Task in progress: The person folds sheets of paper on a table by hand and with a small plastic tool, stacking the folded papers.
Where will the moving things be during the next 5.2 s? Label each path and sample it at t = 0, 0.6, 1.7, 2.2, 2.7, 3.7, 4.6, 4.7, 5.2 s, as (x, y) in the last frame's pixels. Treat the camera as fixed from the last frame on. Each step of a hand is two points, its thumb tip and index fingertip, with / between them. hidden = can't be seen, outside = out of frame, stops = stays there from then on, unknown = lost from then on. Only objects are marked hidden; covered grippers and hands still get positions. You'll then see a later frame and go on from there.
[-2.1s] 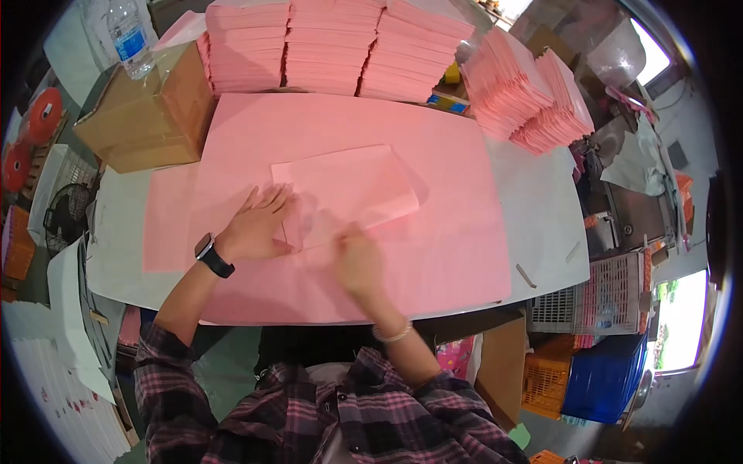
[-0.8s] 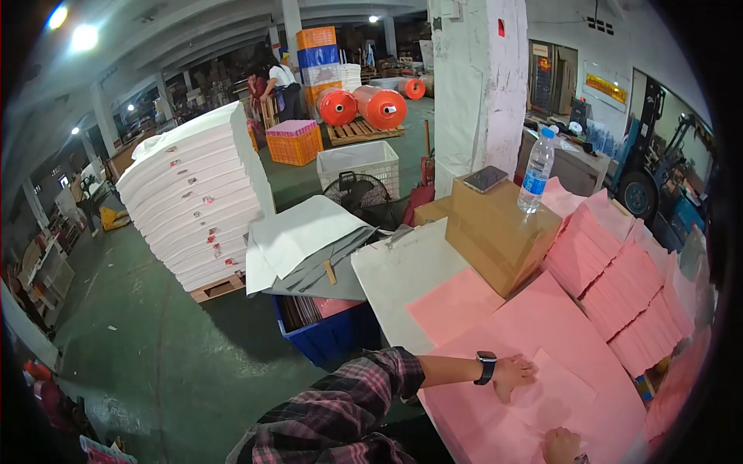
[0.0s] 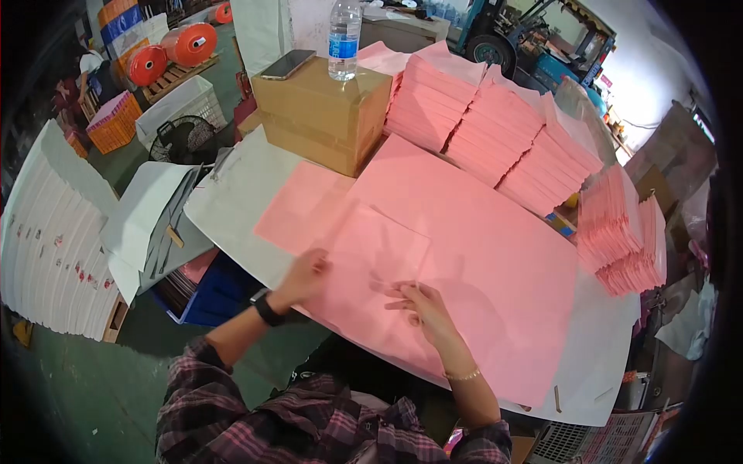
pink paper sheet: (366, 269) (301, 210) stops
pink paper sheet: (447, 267) (447, 267) (447, 267) (447, 267) (447, 267) (447, 267) (447, 267) (447, 267) (488, 310)
small white plastic folding tool: (403, 289) (450, 317) (457, 320) (463, 320) (499, 383) outside outside outside (527, 393)
left hand: (328, 265)/(328, 262) (272, 204)/(272, 201) (266, 203)/(262, 204) (262, 235)/(264, 233) (261, 224)/(266, 208) (502, 401)/(525, 377) (503, 402)/(525, 378) (502, 401)/(525, 377) (510, 402)/(532, 379)
right hand: (406, 285)/(395, 288) (440, 299)/(428, 304) (447, 306)/(435, 312) (453, 312)/(441, 317) (499, 373)/(492, 365) unknown

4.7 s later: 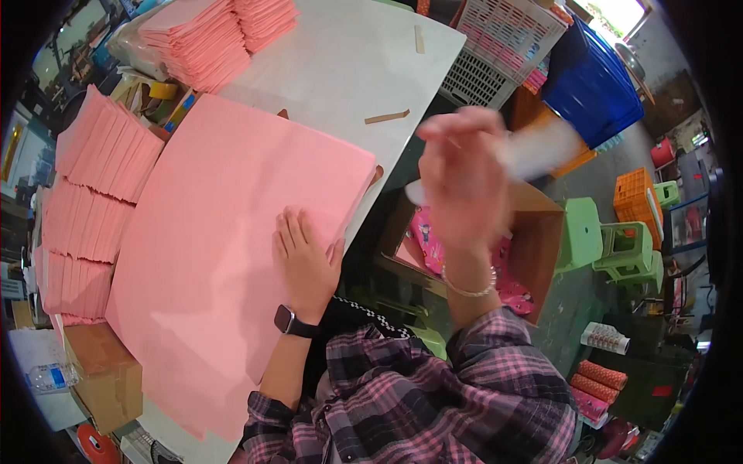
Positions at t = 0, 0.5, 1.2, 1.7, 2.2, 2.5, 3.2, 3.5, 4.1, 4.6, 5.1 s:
pink paper sheet: (232, 249) (234, 245) (224, 251) (225, 251) (226, 250) (227, 250) (238, 244) (230, 244) (220, 270) stops
small white plastic folding tool: (511, 160) (340, 191) (339, 189) (341, 188) (364, 169) (371, 165) (241, 297) (224, 355) (221, 416) (227, 430) (228, 430)
left hand: (336, 240)/(302, 211) (340, 228)/(309, 197) (300, 214)/(295, 212) (306, 211)/(294, 222) (328, 216)/(306, 199) (346, 227)/(321, 190) (179, 378)/(159, 365) (185, 391)/(164, 378) (169, 383)/(154, 376) (172, 386)/(156, 374) (168, 389)/(149, 378)
right hand: (469, 143)/(458, 136) (344, 195)/(350, 173) (332, 199)/(341, 172) (342, 192)/(355, 168) (347, 167)/(340, 185) (352, 171)/(350, 187) (251, 286)/(240, 278) (239, 343)/(229, 339) (230, 409)/(222, 407) (227, 417)/(220, 415) (228, 417)/(221, 415)

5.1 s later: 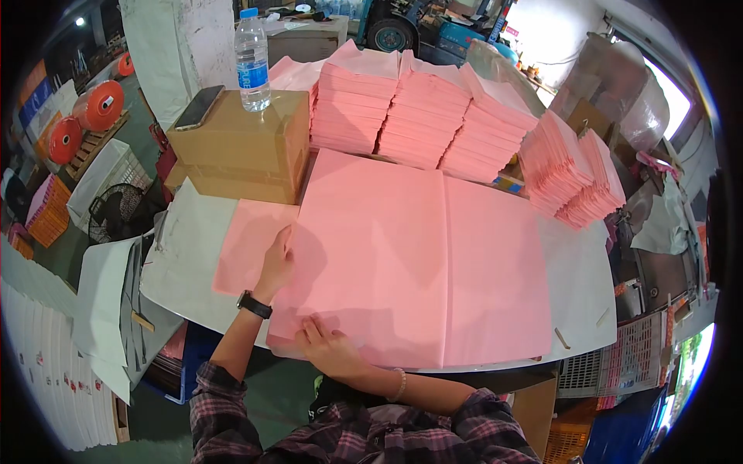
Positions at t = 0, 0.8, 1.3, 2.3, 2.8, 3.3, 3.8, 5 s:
pink paper sheet: (367, 255) (379, 244) (383, 253) (390, 272) (429, 273) (420, 263) (418, 261) (434, 265)
small white plastic folding tool: (289, 342) (438, 207) (446, 280) (455, 374) (550, 244) (500, 286) (498, 294) (426, 309)
left hand: (290, 251)/(294, 225) (337, 260)/(324, 243) (330, 256)/(321, 248) (327, 264)/(331, 249) (344, 293)/(363, 289) (342, 277)/(345, 267) (342, 273)/(337, 266) (412, 320)/(410, 291)
right hand: (311, 341)/(310, 332) (446, 212)/(445, 211) (461, 287)/(456, 284) (457, 369)/(455, 360) (531, 257)/(521, 256) (484, 300)/(479, 300) (479, 309)/(484, 309) (434, 316)/(438, 313)

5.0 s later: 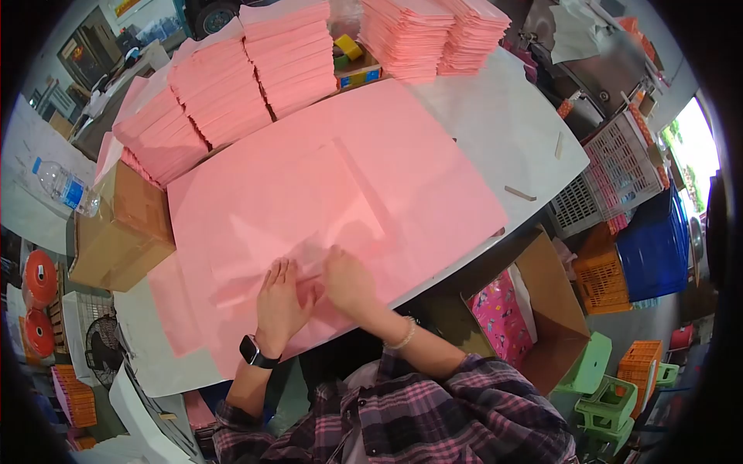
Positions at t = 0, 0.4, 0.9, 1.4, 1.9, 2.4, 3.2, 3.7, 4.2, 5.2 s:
pink paper sheet: (296, 220) (288, 224) (292, 225) (276, 239) (316, 260) (289, 234) (321, 267) (303, 239) stops
small white plastic folding tool: (318, 267) (373, 255) (364, 257) (356, 260) (365, 227) (366, 175) (400, 215) (382, 189) (382, 186) (384, 193)
left hand: (310, 287)/(290, 261) (295, 253)/(285, 254) (308, 245)/(287, 256) (332, 279)/(296, 254) (304, 313)/(303, 292) (270, 279)/(281, 284) (295, 329)/(300, 311) (272, 284)/(275, 292) (266, 284)/(253, 277) (263, 272)/(243, 242)
right hand: (331, 269)/(335, 261) (386, 249)/(388, 248) (296, 387)/(288, 382) (381, 256)/(369, 244) (354, 253)/(346, 244) (358, 199)/(363, 201) (391, 241)/(392, 233) (370, 218)/(375, 216) stops

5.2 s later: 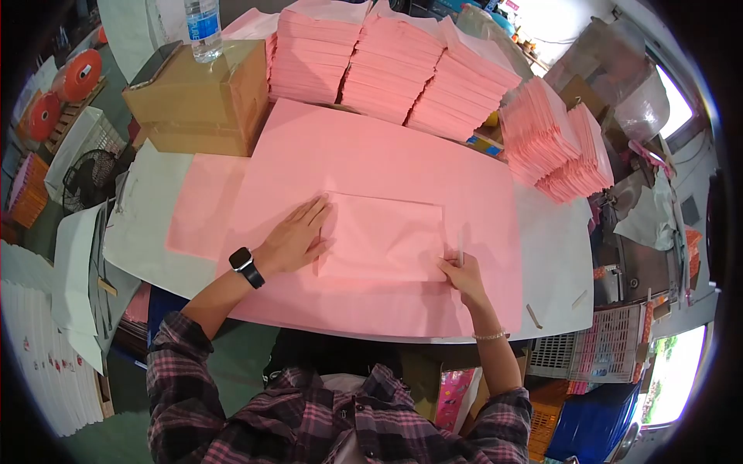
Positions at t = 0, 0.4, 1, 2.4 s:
small white plastic folding tool: (461, 252) (459, 253) (459, 251) (424, 249)
left hand: (328, 242)/(331, 205) (329, 240)/(327, 204) (321, 238)/(343, 217) (326, 274)/(317, 246)
right hand: (438, 260)/(440, 261) (438, 258)/(441, 260) (439, 259)/(443, 261) (414, 261)/(433, 250)

